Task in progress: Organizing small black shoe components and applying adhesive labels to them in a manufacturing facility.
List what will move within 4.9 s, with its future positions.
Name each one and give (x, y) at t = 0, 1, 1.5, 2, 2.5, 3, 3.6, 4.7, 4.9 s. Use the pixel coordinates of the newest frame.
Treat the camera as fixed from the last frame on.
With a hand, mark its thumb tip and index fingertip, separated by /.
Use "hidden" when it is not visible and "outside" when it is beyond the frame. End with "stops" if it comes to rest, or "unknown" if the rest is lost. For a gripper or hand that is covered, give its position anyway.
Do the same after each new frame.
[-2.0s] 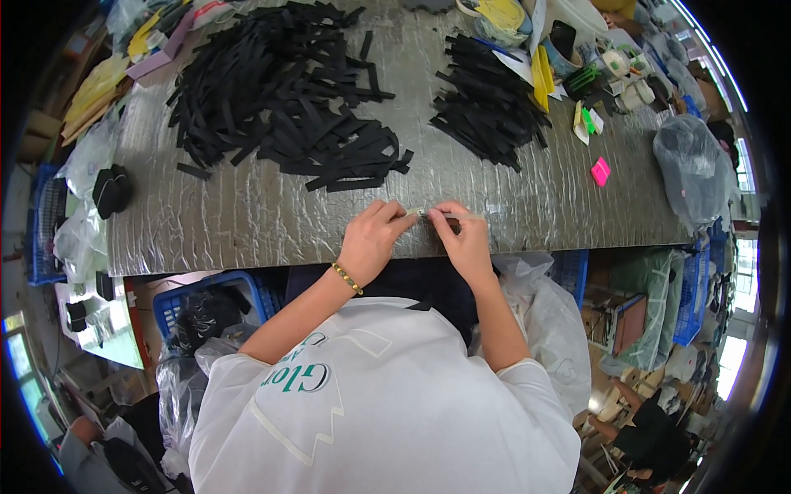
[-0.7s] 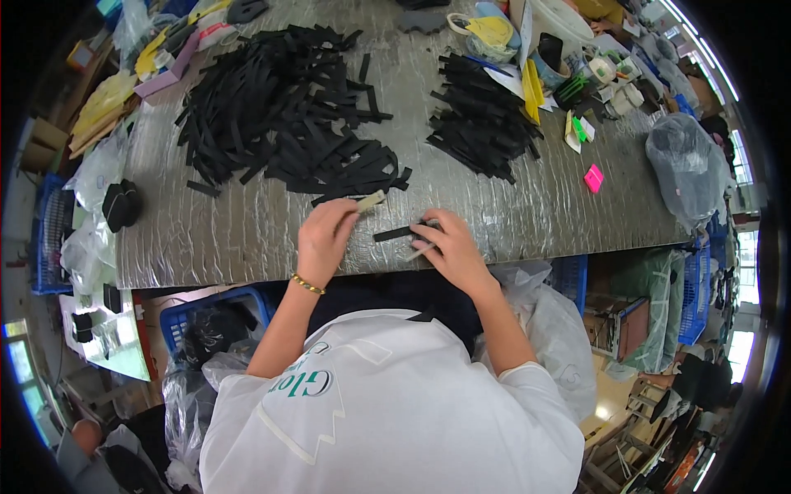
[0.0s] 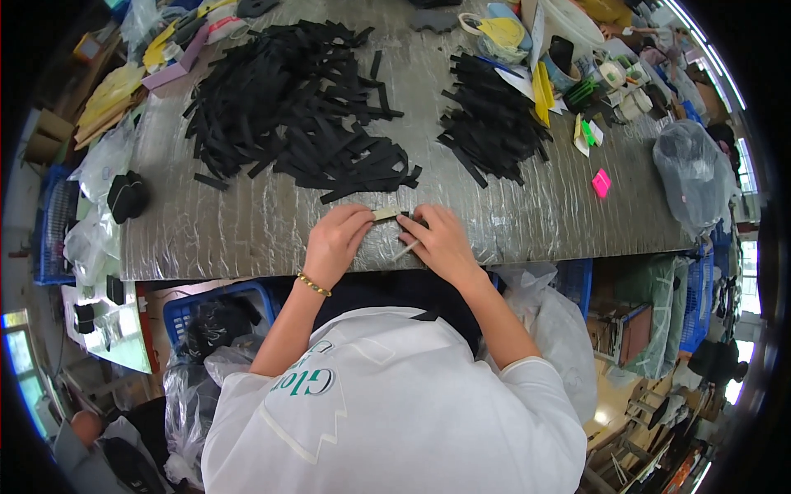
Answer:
small beige template strip: (384, 212) (413, 226) (416, 223) (415, 224) (403, 225) (407, 225) (386, 212) (395, 212) (399, 222)
thin silver marking pen: (408, 248) (434, 237) (461, 224) (459, 223) (443, 226) (422, 226) (434, 254) (412, 226) (423, 255)
black fabric strip: (398, 219) (425, 227) (427, 224) (426, 224) (428, 233) (419, 218) (413, 228) (473, 177) (473, 177)
black fabric strip: hidden hidden hidden hidden hidden hidden hidden (397, 220) (412, 230)
left hand: (367, 226)/(369, 217) (396, 241)/(409, 229) (395, 241)/(412, 229) (397, 240)/(411, 230) (395, 232)/(408, 204) (395, 233)/(406, 207) (372, 225)/(371, 214) (379, 214)/(386, 209) (385, 222)/(391, 217)
right hand: (403, 239)/(402, 221) (423, 233)/(431, 228) (436, 219)/(434, 223) (432, 221)/(432, 222) (415, 226)/(414, 226) (427, 227)/(424, 217) (432, 247)/(429, 230) (411, 229)/(410, 221) (422, 244)/(422, 236)

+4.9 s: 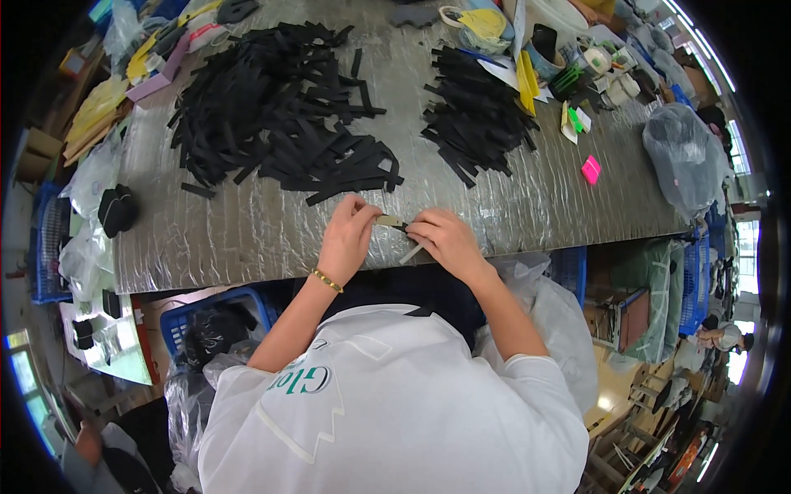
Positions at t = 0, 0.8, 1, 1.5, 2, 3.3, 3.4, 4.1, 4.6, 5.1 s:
small beige template strip: (387, 220) (405, 222) (411, 221) (415, 221) (414, 222) (407, 222) (407, 221) (376, 210) (350, 183) (393, 215)
thin silver marking pen: (413, 252) (428, 234) (430, 239) (432, 241) (475, 210) (440, 223) (440, 223) (425, 229) (402, 202) (410, 259)
black fabric strip: (400, 227) (421, 221) (424, 220) (430, 226) (429, 225) (430, 229) (430, 228) (402, 215) (458, 170) (458, 170)
black fabric strip: hidden hidden hidden hidden hidden hidden hidden hidden (393, 180) (381, 229)
left hand: (373, 221)/(378, 215) (389, 237)/(398, 225) (390, 238)/(402, 224) (394, 239)/(408, 226) (398, 240)/(413, 229) (403, 228)/(412, 206) (403, 228)/(411, 206) (374, 219)/(374, 209) (339, 206)/(337, 196) (379, 229)/(383, 219)
right hand: (411, 240)/(411, 233) (417, 227)/(429, 217) (421, 229)/(431, 221) (423, 230)/(432, 225) (457, 206)/(447, 215) (415, 222)/(417, 221) (414, 221)/(415, 218) (417, 228)/(417, 210) (401, 200)/(410, 186) (407, 239)/(404, 228)

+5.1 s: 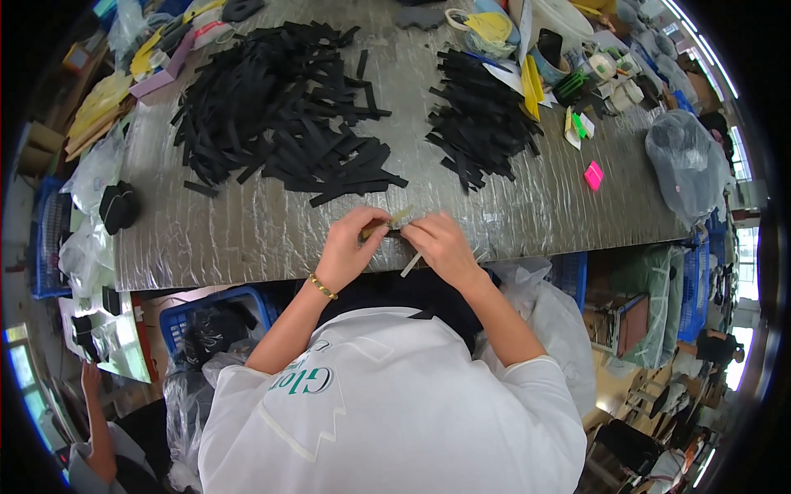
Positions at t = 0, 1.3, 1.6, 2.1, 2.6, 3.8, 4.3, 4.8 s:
small beige template strip: (397, 217) (409, 225) (409, 223) (407, 225) (400, 227) (358, 196) (369, 194) (409, 223)
thin silver marking pen: (413, 262) (438, 224) (454, 220) (453, 222) (439, 225) (428, 248) (409, 197) (423, 252)
black fabric strip: (384, 231) (423, 225) (423, 222) (419, 224) (429, 233) (412, 222) (459, 178) (459, 178)
black fabric strip: (389, 178) (389, 178) (389, 178) (389, 178) (389, 178) (389, 178) (396, 181) (415, 229)
left hand: (382, 232)/(386, 221) (389, 243)/(404, 233) (389, 241)/(408, 230) (389, 242)/(408, 230) (389, 235)/(402, 202) (345, 216)/(345, 204) (356, 216)/(356, 203) (394, 233)/(399, 225)
right hand: (410, 242)/(407, 231) (427, 219)/(431, 220) (435, 215)/(433, 219) (426, 221)/(426, 221) (413, 227)/(413, 227) (426, 239)/(426, 221) (414, 195)/(419, 187) (423, 242)/(424, 229)

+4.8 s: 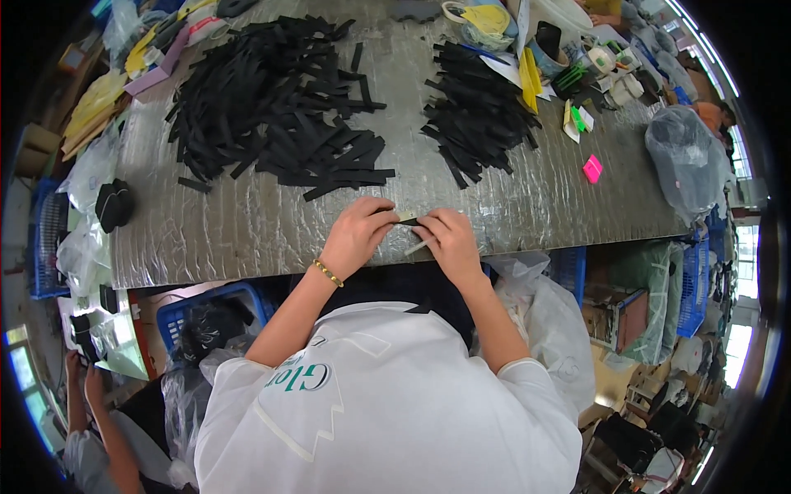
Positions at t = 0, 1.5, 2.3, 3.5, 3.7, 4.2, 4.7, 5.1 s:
small beige template strip: (403, 216) (408, 220) (399, 217) (331, 182) (340, 182) (384, 212) (403, 218) (410, 218)
thin silver marking pen: (418, 246) (451, 218) (436, 218) (438, 195) (389, 200) (412, 250) (424, 231) (448, 211)
black fabric strip: (409, 222) (421, 221) (424, 226) (446, 167) stops
black fabric strip: (370, 174) (370, 174) (370, 174) (370, 174) (374, 177) (390, 218) (415, 218) (426, 216)
left hand: (388, 227)/(393, 219) (391, 236)/(409, 223) (392, 225)/(404, 193) (322, 205)/(320, 195) (329, 205)/(327, 195) (368, 223)/(371, 214) (384, 233)/(393, 222) (391, 232)/(402, 223)
right hand: (418, 235)/(419, 223) (426, 216)/(427, 216) (408, 220)/(407, 219) (434, 194)/(440, 177) (386, 193)/(388, 179) (413, 227)/(410, 214) (412, 228)/(421, 221) (449, 204)/(436, 209)

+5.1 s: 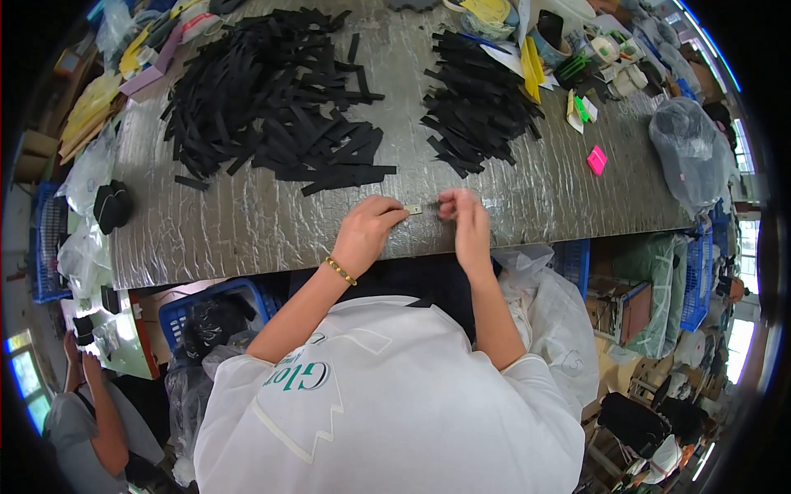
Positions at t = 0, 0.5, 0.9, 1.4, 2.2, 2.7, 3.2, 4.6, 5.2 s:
small beige template strip: (412, 210) (412, 209) (412, 212) (410, 211) (401, 210) (367, 192) (324, 172) (404, 210) (408, 211)
thin silver marking pen: (450, 203) (460, 201) (454, 209) (450, 215) (415, 210) (411, 217) (432, 189) (425, 233) (429, 226)
black fabric strip: (428, 209) (429, 209) (426, 213) (438, 220) (404, 214) (366, 206) (444, 157) (450, 164) (450, 164)
black fabric strip: (371, 170) (371, 170) (371, 170) (371, 170) (371, 170) (371, 170) (371, 170) (408, 218) (424, 215)
left hand: (392, 224)/(403, 215) (390, 226)/(405, 215) (391, 226)/(406, 215) (390, 220)/(405, 205) (389, 217)/(396, 201) (355, 208)/(353, 200) (319, 195)/(313, 187) (386, 223)/(390, 214) (388, 228)/(400, 217)
right hand: (451, 196)/(437, 201) (453, 192)/(434, 204) (429, 207)/(426, 209) (422, 214)/(420, 215) (417, 215)/(415, 201) (399, 220)/(401, 190) (420, 193)/(432, 175) (413, 228)/(419, 214) (420, 221)/(426, 216)

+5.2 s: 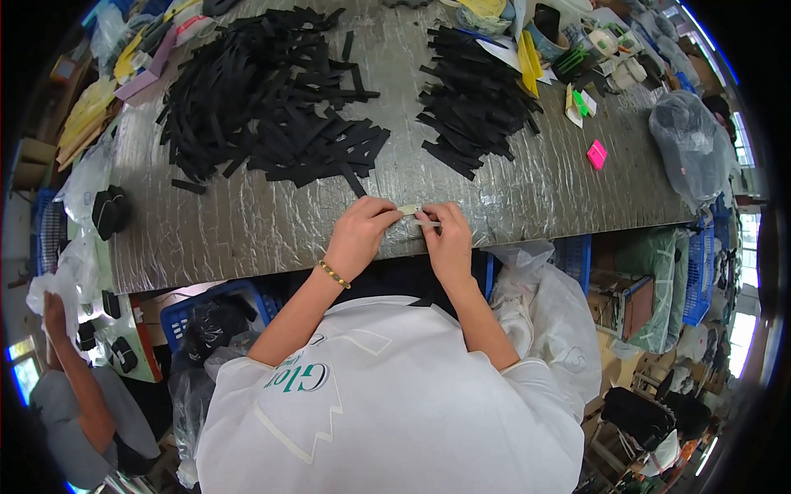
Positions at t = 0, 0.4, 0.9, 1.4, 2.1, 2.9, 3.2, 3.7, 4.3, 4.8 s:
small beige template strip: (407, 209) (409, 208) (409, 208) (409, 209) (401, 211) (404, 209) (394, 219) (374, 217) (387, 212) (395, 212)
thin silver marking pen: (428, 224) (468, 197) (459, 205) (458, 206) (435, 210) (421, 210) (423, 225) (408, 189) (415, 225) (415, 222)
black fabric strip: (423, 212) (428, 205) (427, 210) (427, 210) (427, 218) (411, 208) (401, 209) (448, 161) stops
black fabric strip: (353, 182) (353, 182) (353, 182) (353, 182) (353, 182) (353, 182) (353, 182) (353, 182) (390, 220) (410, 216)
left hand: (386, 226)/(399, 215) (387, 227)/(406, 215) (389, 228)/(407, 215) (391, 228)/(407, 216) (393, 217)/(405, 190) (387, 221)/(389, 212) (372, 219)/(370, 212) (351, 225)/(351, 217) (368, 215)/(375, 208) (381, 227)/(385, 220)
right hand: (419, 218)/(425, 213) (472, 183)/(440, 192) (439, 198)/(432, 205) (434, 202)/(432, 207) (411, 211)/(410, 212) (418, 218)/(416, 202) (421, 226)/(420, 206) (403, 191)/(408, 176) (413, 224)/(412, 210) (405, 220)/(411, 207)

